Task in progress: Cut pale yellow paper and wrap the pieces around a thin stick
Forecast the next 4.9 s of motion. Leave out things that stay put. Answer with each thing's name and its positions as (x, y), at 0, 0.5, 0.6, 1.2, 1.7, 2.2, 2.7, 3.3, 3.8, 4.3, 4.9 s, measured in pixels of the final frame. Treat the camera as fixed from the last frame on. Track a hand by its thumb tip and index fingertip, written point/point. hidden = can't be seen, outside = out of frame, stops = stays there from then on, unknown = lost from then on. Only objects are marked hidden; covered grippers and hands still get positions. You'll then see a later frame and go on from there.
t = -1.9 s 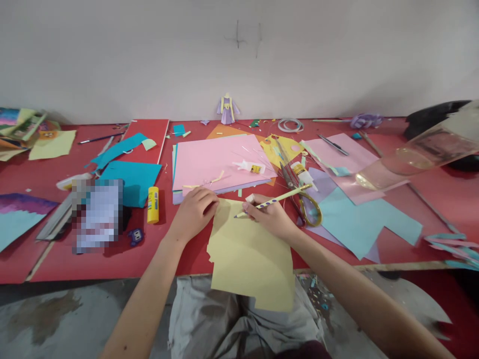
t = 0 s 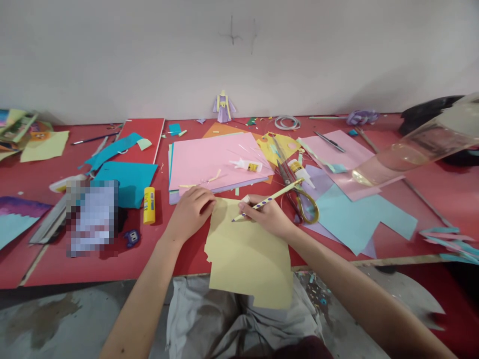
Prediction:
yellow patterned pencil: (267, 199) (268, 199) (268, 199) (269, 198) (269, 201) (274, 198) (278, 201) (295, 175) (260, 189) (238, 191) (241, 193)
right hand: (239, 204)/(243, 214) (239, 204)/(243, 213) (239, 203)/(243, 213) (239, 204)/(243, 213) (239, 206)/(242, 215) (246, 194)/(242, 207) (241, 201)/(244, 204) (265, 184)/(269, 206) (256, 195)/(254, 202) (251, 195)/(244, 197) (241, 209)/(236, 212)

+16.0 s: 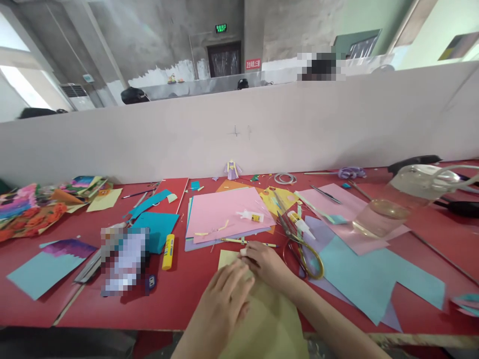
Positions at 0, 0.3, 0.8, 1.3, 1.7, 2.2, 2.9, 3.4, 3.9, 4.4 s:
pale yellow paper sheet: (262, 311) (262, 314) (256, 314) (261, 315) (262, 311) (264, 309) (239, 288) (210, 235) (234, 246) (235, 248)
scissors with red and yellow handles: (296, 244) (296, 244) (291, 237) (296, 240) (306, 248) (308, 248) (299, 274) (291, 257) (291, 263) (290, 262)
left hand: (249, 311)/(254, 286) (246, 292)/(246, 262) (240, 284)/(238, 261) (233, 281)/(233, 265) (226, 278)/(231, 264) (223, 277)/(229, 267) (199, 266)/(198, 260) (184, 265)/(180, 257) (247, 309)/(252, 281) (230, 274)/(237, 269)
right hand: (245, 258)/(241, 262) (246, 259)/(242, 262) (295, 250)/(293, 244) (307, 262)/(300, 240) (315, 256)/(306, 235) (348, 243)/(307, 254) (299, 274)/(297, 242) (299, 260)/(292, 235) (291, 265)/(288, 240) (285, 262)/(286, 240)

